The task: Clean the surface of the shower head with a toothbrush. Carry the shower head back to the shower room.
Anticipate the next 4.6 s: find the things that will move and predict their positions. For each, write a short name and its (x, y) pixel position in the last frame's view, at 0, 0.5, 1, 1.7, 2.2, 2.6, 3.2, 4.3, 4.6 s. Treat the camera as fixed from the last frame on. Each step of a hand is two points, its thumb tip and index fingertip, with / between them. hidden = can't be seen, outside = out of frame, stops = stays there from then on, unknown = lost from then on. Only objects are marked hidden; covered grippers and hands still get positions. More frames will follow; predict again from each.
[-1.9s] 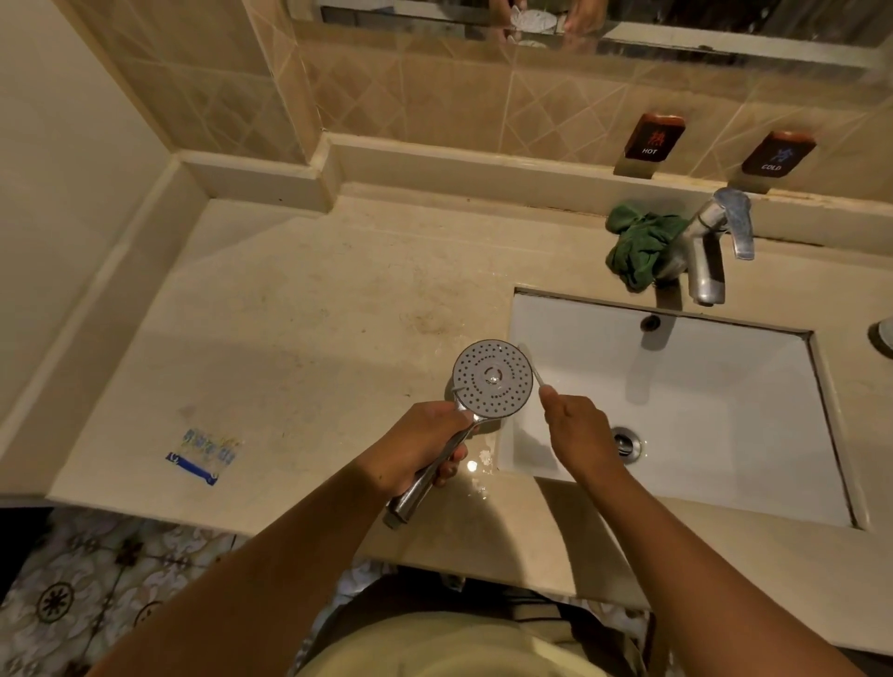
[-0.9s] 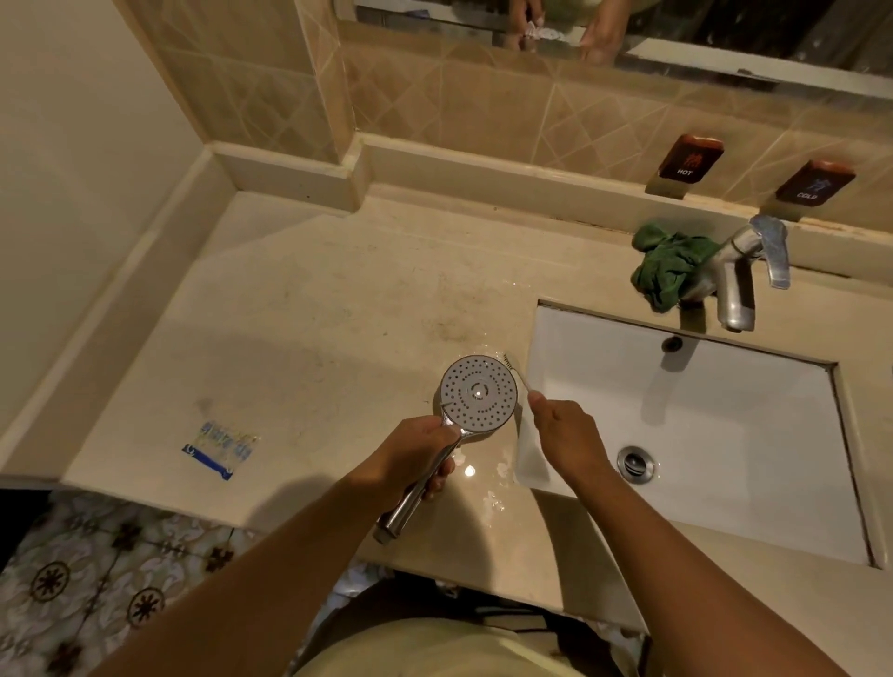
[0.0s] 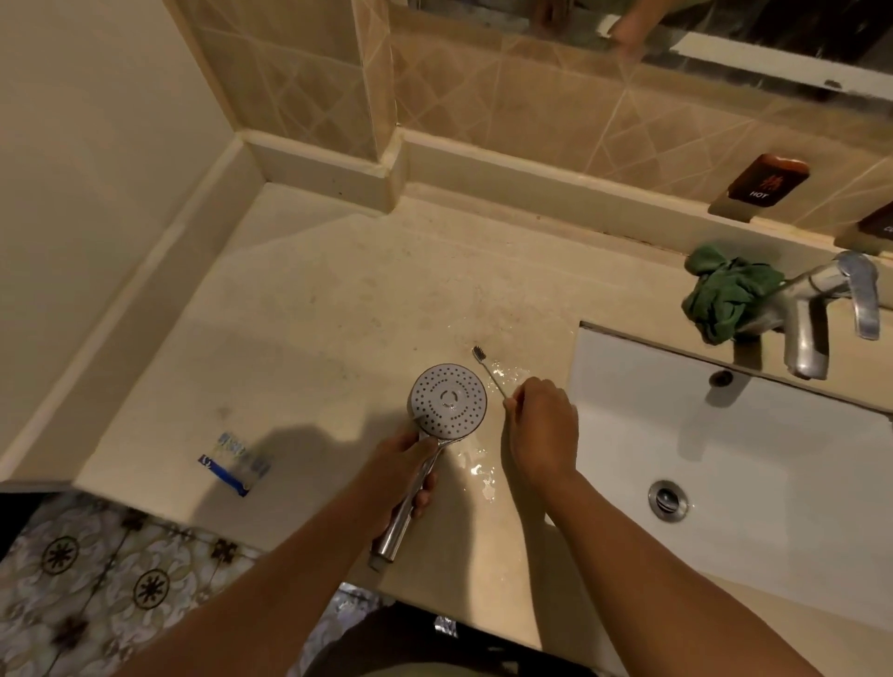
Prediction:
chrome handheld shower head: (435, 438) (434, 429) (339, 532) outside hidden hidden hidden hidden hidden
thin toothbrush: (505, 395) (501, 400) (518, 451) hidden hidden hidden hidden hidden hidden
left hand: (437, 439)/(440, 453) (435, 435)/(441, 450) (355, 546)/(364, 570) outside unknown
right hand: (511, 395)/(515, 406) (504, 404)/(504, 413) (353, 536)/(361, 544) outside unknown

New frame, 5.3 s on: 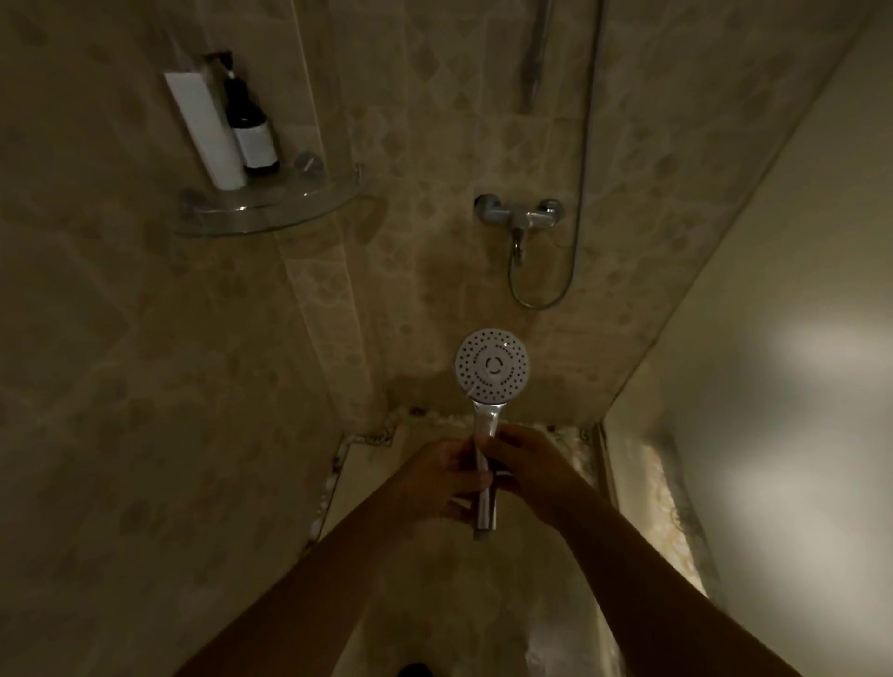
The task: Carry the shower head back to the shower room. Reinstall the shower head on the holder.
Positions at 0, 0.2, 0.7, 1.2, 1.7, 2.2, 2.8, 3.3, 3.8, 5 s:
chrome handheld shower head: (488, 406) (509, 354) (565, 252) (549, 196) (547, 182) (593, 54) outside outside outside outside
metal shower hose: (583, 174) (583, 174) (583, 174) (583, 174) (583, 174) (583, 174) (583, 174) (583, 174) (583, 174) outside
left hand: (492, 473)/(500, 452) (513, 413)/(517, 398) (569, 296)/(573, 294) (555, 238)/(556, 235) (546, 217)/(549, 212) (588, 109)/(591, 98) outside outside outside outside
right hand: (479, 436)/(469, 442) (502, 383)/(492, 390) (555, 277)/(553, 280) (544, 217)/(537, 222) (536, 206)/(531, 207) (580, 83)/(574, 87) outside outside outside outside

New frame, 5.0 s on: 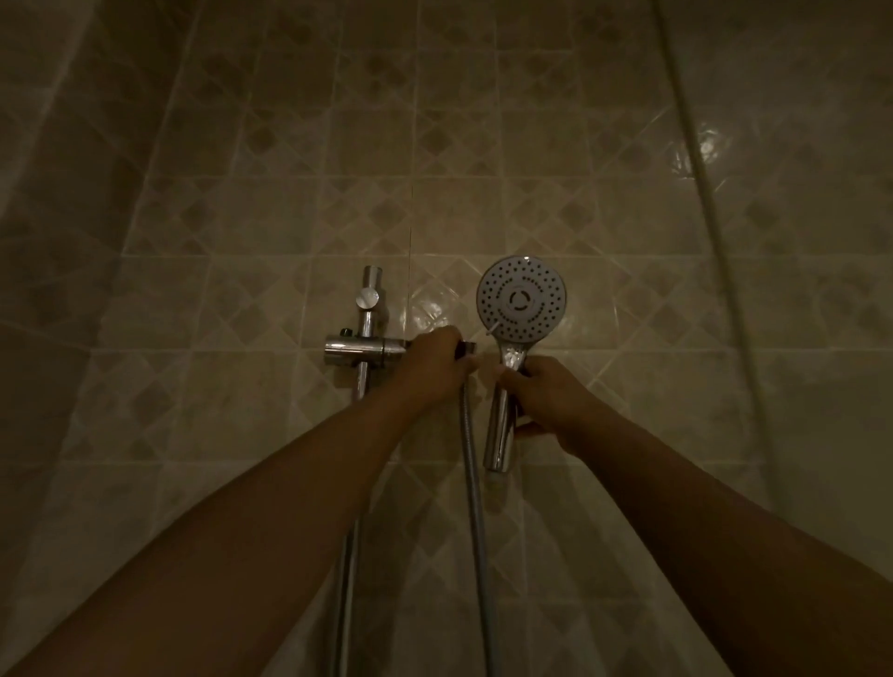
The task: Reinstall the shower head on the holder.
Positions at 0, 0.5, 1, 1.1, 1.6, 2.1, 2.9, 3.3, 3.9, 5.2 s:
chrome handheld shower head: (513, 346) (524, 432) (431, 631) outside outside outside outside outside outside outside
metal shower hose: (479, 530) outside outside outside outside hidden hidden hidden hidden hidden
left hand: (476, 355)/(461, 354) (471, 550)/(476, 566) outside outside outside outside outside outside unknown
right hand: (496, 364)/(491, 378) (498, 454)/(490, 468) (403, 665)/outside outside outside outside outside outside outside outside

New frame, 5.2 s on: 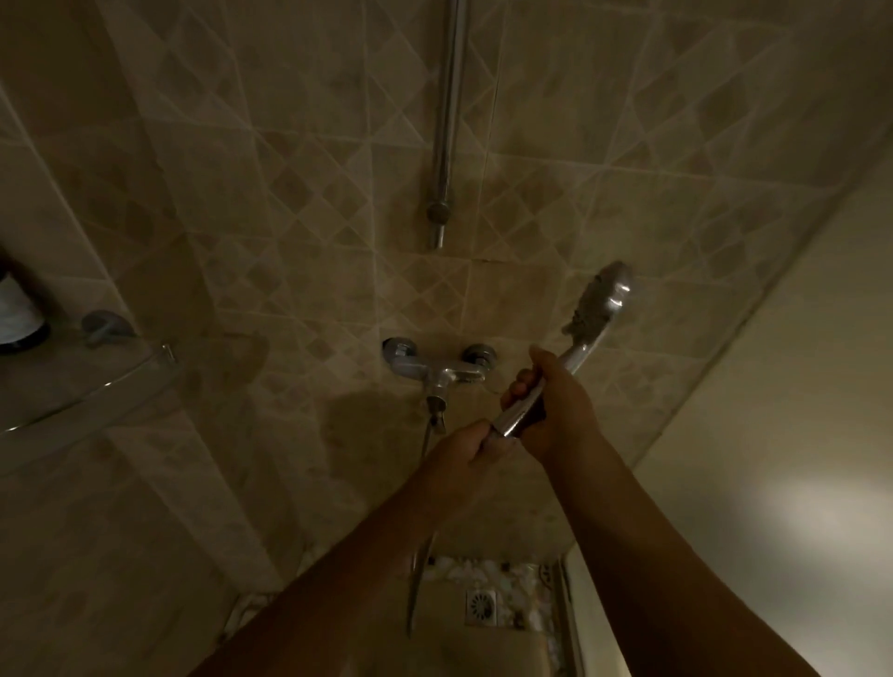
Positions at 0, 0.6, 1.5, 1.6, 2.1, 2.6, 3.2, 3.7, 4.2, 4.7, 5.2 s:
chrome handheld shower head: (576, 352) (570, 349) (570, 371) (567, 392) (582, 335) (584, 373) (580, 365) (603, 344) (582, 387) (599, 333) (587, 359)
metal shower hose: (416, 593) (431, 607) (424, 623) (417, 639) (435, 628) (430, 589) (430, 620) (445, 624) (435, 639) (462, 637) (453, 583)
left hand: (504, 434)/(504, 451) (505, 433)/(503, 458) (502, 452)/(492, 469) (500, 466)/(487, 473) (508, 427)/(511, 472) (514, 453)/(511, 476) (511, 451)/(503, 471) (517, 433)/(516, 479) (520, 462)/(508, 474) (531, 441)/(530, 483) (525, 442)/(523, 485)
right hand: (523, 348)/(526, 364) (521, 340)/(526, 359) (517, 371)/(522, 390) (515, 388)/(519, 405) (541, 328)/(517, 343) (524, 376)/(518, 386) (525, 366)/(527, 382) (557, 331)/(538, 349) (530, 381)/(536, 401) (542, 341)/(563, 373) (559, 355)/(546, 373)

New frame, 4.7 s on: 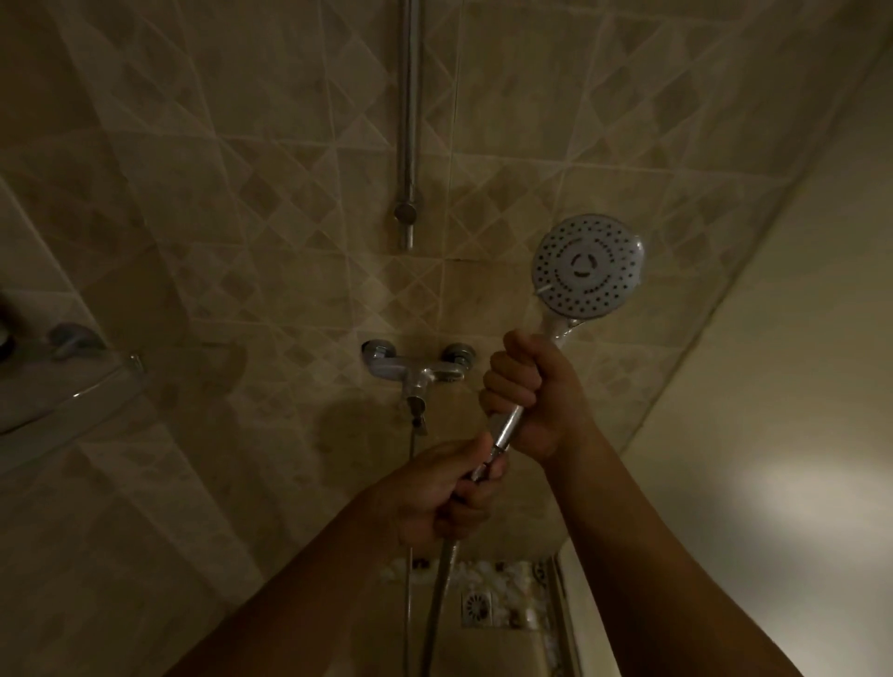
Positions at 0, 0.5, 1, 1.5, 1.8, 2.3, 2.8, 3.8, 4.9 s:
chrome handheld shower head: (560, 324) (551, 350) (555, 375) (587, 321) (560, 370) (555, 331) (529, 359) (526, 386) (566, 450)
metal shower hose: (433, 628) (425, 577) (414, 636) (418, 614) (418, 639) (425, 600) (431, 662) (444, 582) (436, 562)
left hand: (498, 433)/(499, 474) (494, 434)/(493, 477) (497, 460)/(491, 478) (499, 433)/(502, 482) (504, 457)/(496, 487) (524, 484)/(502, 495) (514, 487)/(500, 509) (516, 495)/(515, 504) (423, 387)/(429, 405)
right hand: (506, 334)/(526, 365) (524, 347)/(512, 366) (501, 384)/(513, 399) (536, 317)/(516, 339) (513, 377)/(529, 395) (500, 348)/(520, 379) (485, 374)/(498, 399) (505, 394)/(505, 412) (560, 445)/(540, 472)

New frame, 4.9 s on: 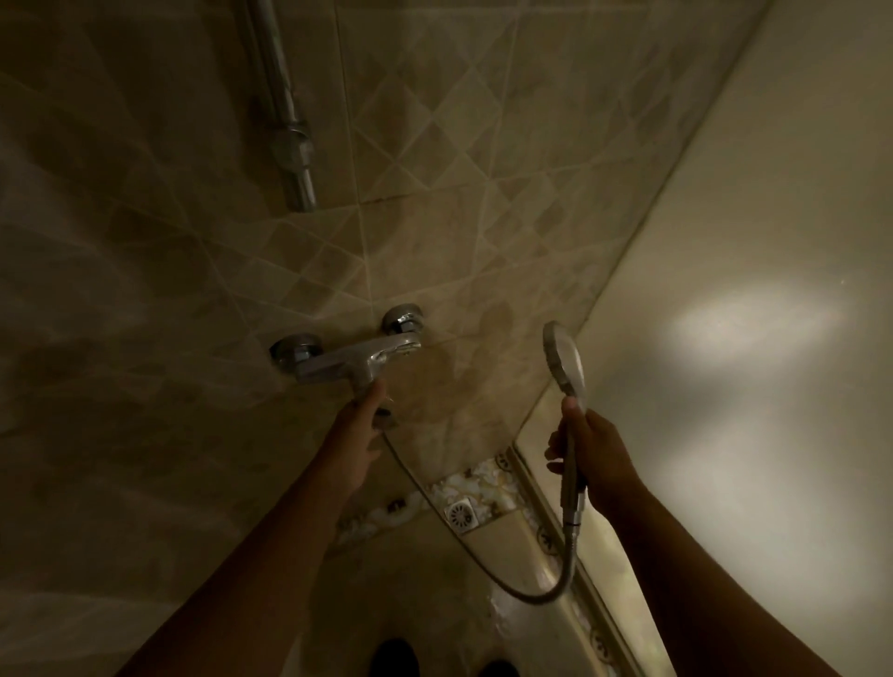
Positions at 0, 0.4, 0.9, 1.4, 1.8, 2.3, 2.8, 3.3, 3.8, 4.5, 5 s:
chrome handheld shower head: (573, 401) (599, 410) (600, 413) (610, 418) (609, 418) (590, 391) (552, 376) (535, 354) (567, 332) (457, 176) hidden
metal shower hose: (509, 592) (509, 592) (509, 592) (509, 592) (509, 592) (509, 592) (509, 592) (509, 592) (579, 621) (518, 493) (570, 160)
chrome shower faucet lever: (375, 405) (381, 405) (383, 410) (382, 410) (382, 411) (377, 399) (376, 401) (376, 410) (426, 424) hidden hidden
left hand: (382, 382)/(393, 397) (375, 374)/(391, 388) (373, 373)/(387, 390) (377, 371)/(388, 389) (378, 371)/(390, 389) (377, 377)/(384, 384) (380, 376)/(384, 382) (409, 423)/(412, 435) (558, 480)/(562, 454) (496, 376)/(488, 343) outside
right hand: (567, 398)/(551, 433) (588, 408)/(576, 424) (589, 412)/(578, 421) (598, 420)/(586, 429) (597, 418)/(583, 428) (576, 389)/(567, 399) (541, 376)/(530, 391) (526, 351)/(514, 375) (534, 339)/(548, 367) (430, 260)/(444, 281) outside

